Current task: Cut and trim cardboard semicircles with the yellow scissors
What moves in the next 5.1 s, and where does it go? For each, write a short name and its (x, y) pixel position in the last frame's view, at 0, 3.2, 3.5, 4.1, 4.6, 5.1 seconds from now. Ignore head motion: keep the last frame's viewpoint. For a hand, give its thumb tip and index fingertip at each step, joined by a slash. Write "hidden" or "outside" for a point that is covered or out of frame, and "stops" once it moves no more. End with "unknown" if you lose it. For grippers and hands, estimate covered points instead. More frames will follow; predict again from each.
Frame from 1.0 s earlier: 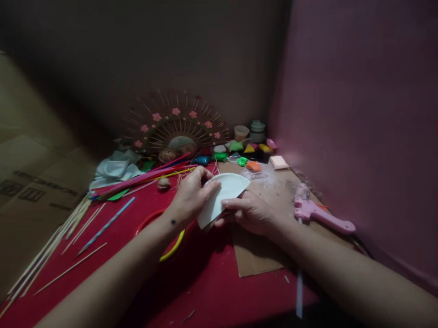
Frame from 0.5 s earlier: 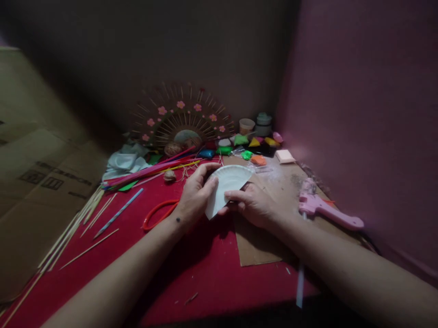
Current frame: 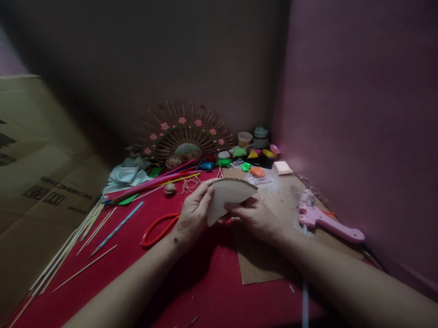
cardboard semicircle: (236, 181) (232, 194) (234, 189) (231, 190) (249, 169) (221, 215)
large printed cardboard sheet: (48, 182) (47, 177) (122, 172) (180, 190) (182, 187) (178, 189)
left hand: (215, 188)/(220, 182) outside (85, 213)/(77, 223) (175, 217)/(176, 210) (191, 220)/(195, 215) (191, 221)/(196, 218)
right hand: (225, 206)/(221, 195) (237, 190)/(233, 183) (239, 186)/(234, 185) (235, 187)/(235, 180) (250, 176)/(259, 176) (236, 224)/(232, 227)

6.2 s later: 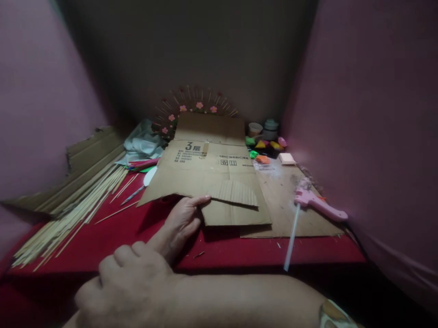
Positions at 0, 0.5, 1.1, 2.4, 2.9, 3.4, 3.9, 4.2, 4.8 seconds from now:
cardboard semicircle: (235, 192) (230, 193) (204, 225) (184, 259) (175, 240) (189, 241) (207, 249) (194, 233) (207, 219)
large printed cardboard sheet: (207, 166) (205, 166) (203, 172) (213, 166) (209, 163) (215, 165) (207, 171) (218, 169) (221, 171)
left hand: (214, 199)/(212, 193) (205, 198)/(203, 194) (177, 201)/(169, 192) (162, 258)/(132, 236) (163, 261)/(149, 233) (188, 264)/(179, 230) (202, 258)/(223, 221) (187, 212)/(175, 216) (188, 216)/(188, 207)

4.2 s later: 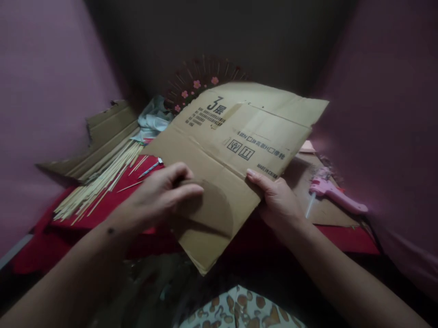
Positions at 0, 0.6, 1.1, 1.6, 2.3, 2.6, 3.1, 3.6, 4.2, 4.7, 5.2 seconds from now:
cardboard semicircle: (209, 208) (220, 196) (220, 198) (220, 201) (222, 203) (225, 202) (216, 207) (211, 206) (213, 207) stops
large printed cardboard sheet: (236, 148) (237, 151) (238, 153) (238, 154) (238, 157) (239, 157) (239, 158) (232, 160) (234, 160) stops
left hand: (203, 187)/(191, 190) (202, 192)/(202, 184) (200, 196)/(203, 191) (210, 202)/(208, 189) (218, 229)/(219, 201) (218, 227)/(220, 201) (195, 218)/(188, 190) (197, 222)/(172, 195) (205, 221)/(196, 201) stops
right hand: (249, 171)/(246, 161) (246, 165)/(246, 164) (243, 168)/(244, 166) (234, 189)/(238, 180) (236, 188)/(239, 185) (246, 178)/(241, 177) (234, 197)/(246, 193) (231, 196)/(240, 193) (232, 198)/(239, 193) (233, 197)/(239, 192) (250, 178)/(240, 179)

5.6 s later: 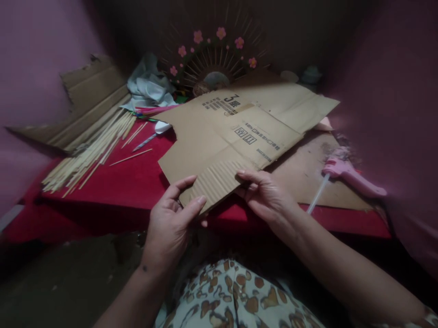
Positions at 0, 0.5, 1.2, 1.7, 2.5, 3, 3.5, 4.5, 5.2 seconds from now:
cardboard semicircle: (216, 182) (214, 186) (214, 186) (216, 184) (220, 183) (214, 191) (216, 190) (219, 190) (215, 181)
left hand: (209, 196)/(196, 177) (199, 192)/(198, 179) (207, 197)/(194, 175) (210, 199)/(201, 179) (213, 198)/(202, 179) (214, 201)/(205, 180) (215, 205)/(205, 182) (221, 205)/(209, 184) (216, 199)/(197, 176)
right hand: (237, 173)/(244, 170) (236, 176)/(245, 172) (234, 175)/(243, 172) (238, 174)/(244, 170) (246, 170)/(250, 170) (229, 181)/(228, 176) (229, 182)/(230, 178) (235, 176)/(233, 175) (228, 172)/(226, 167)

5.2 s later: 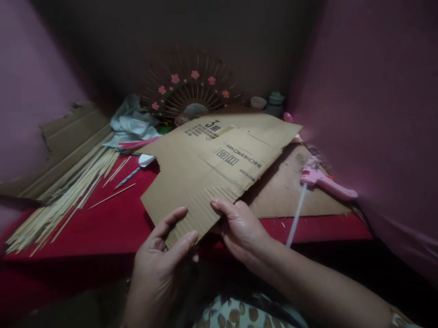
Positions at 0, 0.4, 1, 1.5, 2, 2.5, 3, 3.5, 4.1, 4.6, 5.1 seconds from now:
cardboard semicircle: (199, 211) (202, 211) (203, 213) (220, 215) (221, 215) (222, 210) (228, 207) (227, 206) (224, 207) (223, 214) (227, 216)
large printed cardboard sheet: (222, 155) (224, 155) (225, 157) (225, 148) (229, 150) (236, 149) (239, 149) (239, 149) (236, 149) (231, 153) (229, 157)
light blue pen: (130, 176) (130, 176) (130, 176) (130, 176) (126, 169) (170, 161) (235, 149) (226, 149) (182, 157) (146, 212) (151, 279)
left hand: (201, 231)/(183, 207) (203, 232)/(185, 208) (200, 234)/(185, 211) (153, 215)/(152, 197) (119, 178)/(116, 189) unknown
right hand: (211, 200)/(210, 195) (212, 202)/(212, 197) (214, 203)/(216, 194) (227, 192)/(229, 186) (228, 194)/(227, 191) (231, 194)/(232, 185) (234, 188)/(232, 173) (234, 190)/(233, 172) (233, 193)/(232, 186) (231, 195)/(232, 193) (232, 197)/(234, 190)

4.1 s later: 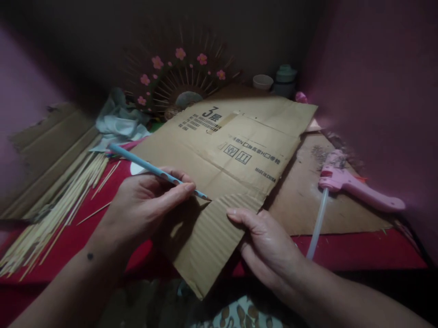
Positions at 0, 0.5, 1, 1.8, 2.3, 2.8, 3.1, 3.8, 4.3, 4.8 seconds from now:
cardboard semicircle: (217, 235) (218, 240) (224, 237) (214, 245) (215, 242) (217, 239) (221, 234) (224, 228) (220, 235) (221, 239)
large printed cardboard sheet: (231, 153) (225, 159) (223, 164) (230, 162) (231, 160) (228, 161) (226, 163) (228, 165) (229, 161) (227, 159)
light blue pen: (159, 171) (102, 262) outside (224, 163) (205, 156) (126, 235) outside hidden (96, 246) (85, 210)
left hand: (195, 187)/(192, 188) (170, 251)/(174, 249) outside (252, 179)/(250, 179) (231, 174)/(226, 175) (176, 232)/(176, 228) (168, 302)/(172, 297) outside (164, 234)/(162, 230) (104, 207)/(91, 201)

